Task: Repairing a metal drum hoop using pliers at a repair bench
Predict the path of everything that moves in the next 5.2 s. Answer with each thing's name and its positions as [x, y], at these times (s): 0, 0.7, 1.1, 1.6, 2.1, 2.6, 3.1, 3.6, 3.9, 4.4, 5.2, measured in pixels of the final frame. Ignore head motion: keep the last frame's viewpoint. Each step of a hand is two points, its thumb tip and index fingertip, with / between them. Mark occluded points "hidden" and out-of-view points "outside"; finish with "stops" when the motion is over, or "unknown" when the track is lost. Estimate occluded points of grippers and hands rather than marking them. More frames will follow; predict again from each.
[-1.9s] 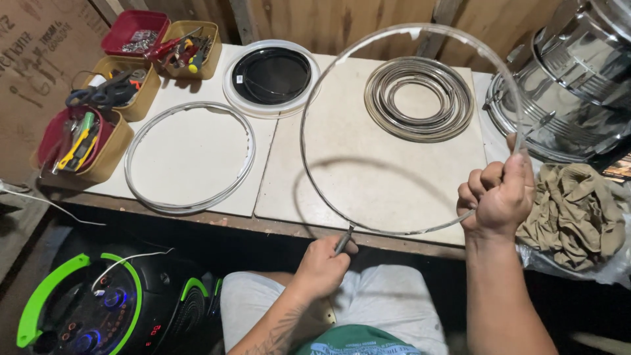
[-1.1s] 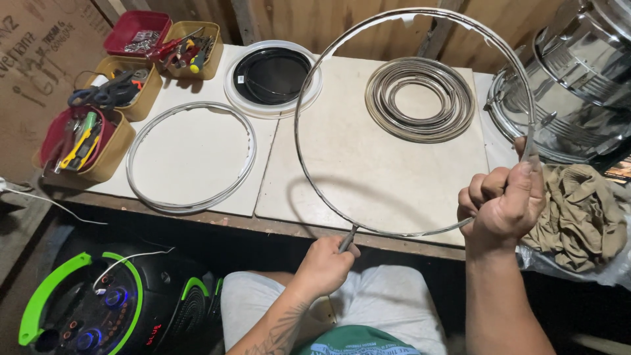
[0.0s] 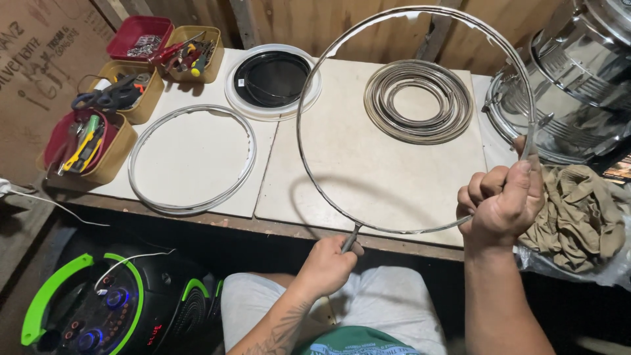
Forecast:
thin metal drum hoop with white scraps: [417, 120] [413, 127] [419, 120] [416, 120] [417, 126] [418, 119] [419, 120] [424, 121] [421, 120] [417, 123] [443, 95]
left hand: [349, 255]/[360, 255] [348, 255]/[357, 256] [350, 256]/[361, 254] [354, 254]/[365, 256] [353, 253]/[364, 253] [360, 252]/[368, 257] [355, 255]/[363, 258] [359, 257]/[372, 257] [361, 252]/[375, 257] [356, 254]/[364, 256] [345, 250]/[359, 244]
right hand: [526, 163]/[514, 139] [518, 160]/[507, 143] [526, 165]/[517, 140] [520, 170]/[516, 142] [518, 164]/[510, 143] [520, 170]/[517, 141] [522, 168]/[515, 147] [524, 173]/[520, 148] [521, 177]/[516, 150] [515, 171]/[509, 152] [579, 175]/[542, 169]

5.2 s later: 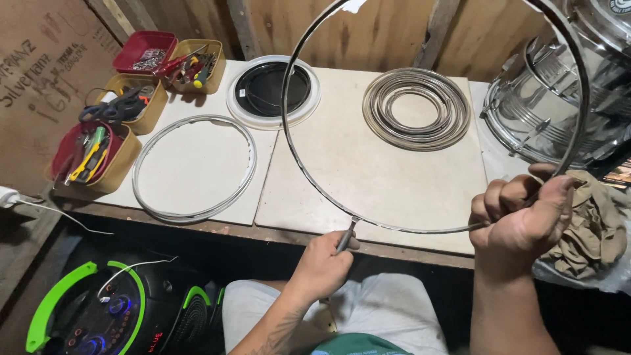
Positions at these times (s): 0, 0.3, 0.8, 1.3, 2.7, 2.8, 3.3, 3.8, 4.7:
thin metal drum hoop with white scraps: [435, 103] [431, 106] [426, 109] [428, 107] [415, 121] [421, 119] stops
dark metal pliers: [346, 237] [348, 237] [349, 236] [345, 235] [349, 238] [349, 237] [355, 238] [353, 238] [360, 236]
left hand: [343, 256]/[357, 250] [345, 256]/[358, 252] [345, 252]/[359, 251] [345, 249]/[341, 255] [348, 252]/[359, 254] [347, 253]/[360, 248] [354, 252]/[365, 254] [353, 253]/[362, 254] [360, 250]/[368, 255]
right hand: [568, 179]/[534, 173] [559, 180]/[526, 173] [556, 183]/[521, 175] [555, 172]/[524, 170] [526, 164]/[502, 165] [531, 167]/[508, 167] [537, 174]/[511, 173] [530, 164]/[508, 166] [530, 175]/[505, 174]

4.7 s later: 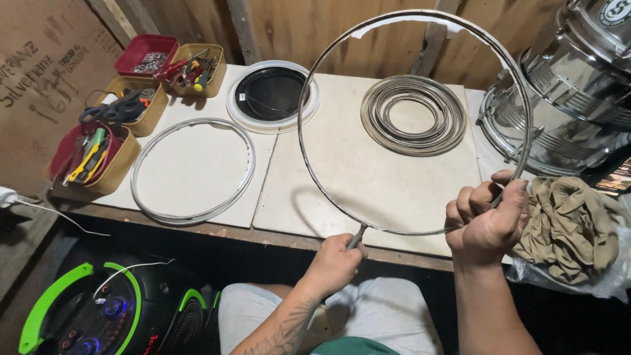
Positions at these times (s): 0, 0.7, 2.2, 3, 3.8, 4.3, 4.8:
thin metal drum hoop with white scraps: [415, 122] [416, 126] [413, 129] [387, 156] [370, 193] [368, 195] [365, 196]
dark metal pliers: [356, 240] [359, 242] [363, 243] [352, 247] [289, 216] [274, 201] [275, 199]
left hand: [356, 253]/[364, 259] [356, 258]/[368, 258] [363, 258]/[375, 261] [357, 262]/[350, 270] [292, 221]/[298, 219] [273, 204]/[282, 203] [273, 204]/[282, 203]
right hand: [522, 181]/[497, 180] [522, 176]/[499, 176] [515, 177]/[491, 178] [474, 175]/[462, 170] [432, 202]/[430, 199] [434, 203]/[430, 201] [437, 203]/[428, 206]

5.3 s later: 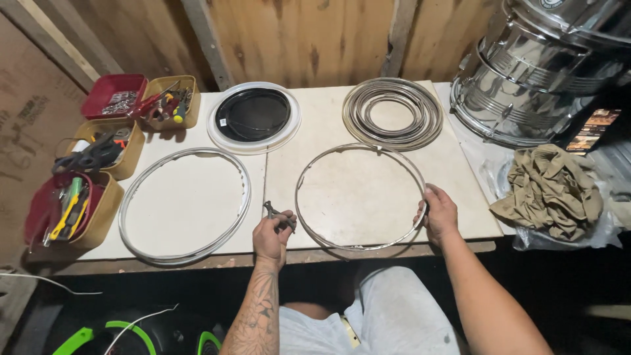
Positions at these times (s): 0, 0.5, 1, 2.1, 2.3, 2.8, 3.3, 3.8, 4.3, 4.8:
thin metal drum hoop with white scraps: [361, 196] [359, 197] [364, 201] [399, 139] stops
dark metal pliers: [278, 215] [279, 212] [304, 273] [358, 262] [359, 261] [356, 259] [354, 258] [358, 260] [355, 259] [361, 258]
left hand: [278, 219]/[286, 218] [281, 215]/[286, 215] [317, 284]/[318, 276] [360, 279]/[370, 270] [362, 277]/[370, 268] [365, 270]/[365, 278] [360, 272]/[367, 273] [361, 273]/[369, 270] [358, 274]/[365, 275] [364, 275]/[374, 269]
right hand: [427, 189]/[425, 185] [420, 189]/[421, 185] [426, 190]/[418, 190] [499, 157]/[483, 149] [498, 159]/[481, 151] [505, 167]/[484, 162] [498, 163]/[481, 157] [502, 168]/[483, 161] [499, 161]/[481, 157] [502, 166]/[484, 159]

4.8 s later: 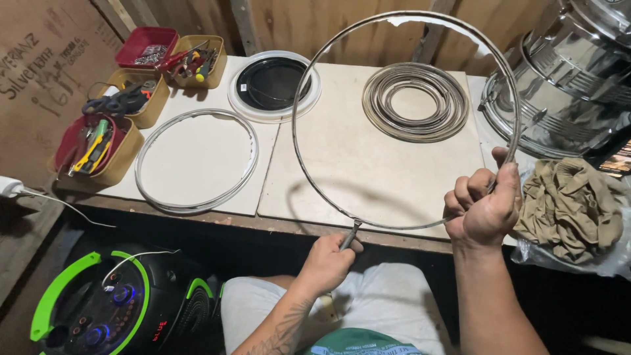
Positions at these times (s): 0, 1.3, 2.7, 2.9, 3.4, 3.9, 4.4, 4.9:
thin metal drum hoop with white scraps: [406, 120] [411, 116] [410, 117] [409, 116] [407, 116] [411, 117] [410, 112] [418, 113]
dark metal pliers: [350, 237] [351, 237] [356, 237] [357, 238] [354, 238] [360, 237] [358, 235] [364, 237]
left hand: [348, 253]/[361, 250] [349, 254]/[362, 250] [353, 253]/[367, 250] [358, 252]/[370, 253] [354, 253]/[362, 253] [358, 255]/[371, 250] [357, 252]/[367, 254] [361, 253]/[374, 250]

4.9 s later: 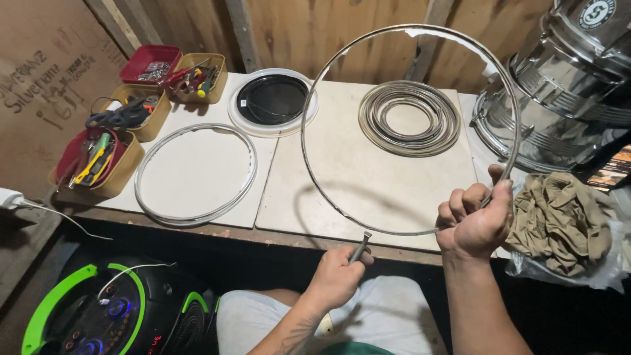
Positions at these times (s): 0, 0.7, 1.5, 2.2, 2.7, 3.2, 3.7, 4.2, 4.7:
thin metal drum hoop with white scraps: [410, 129] [404, 128] [392, 184] [345, 195] stops
dark metal pliers: [360, 249] [358, 247] [318, 259] [282, 202] [282, 186] [287, 184] stops
left hand: [357, 265]/[370, 262] [358, 263]/[366, 268] [322, 273]/[331, 273] [288, 209]/[289, 204] [288, 191]/[282, 185] [290, 190]/[286, 186] stops
right hand: [507, 183]/[491, 170] [498, 193]/[484, 183] [459, 196]/[450, 191] [428, 221]/[433, 213] [521, 226]/[551, 208] [509, 222]/[549, 208] [503, 224]/[546, 211] stops

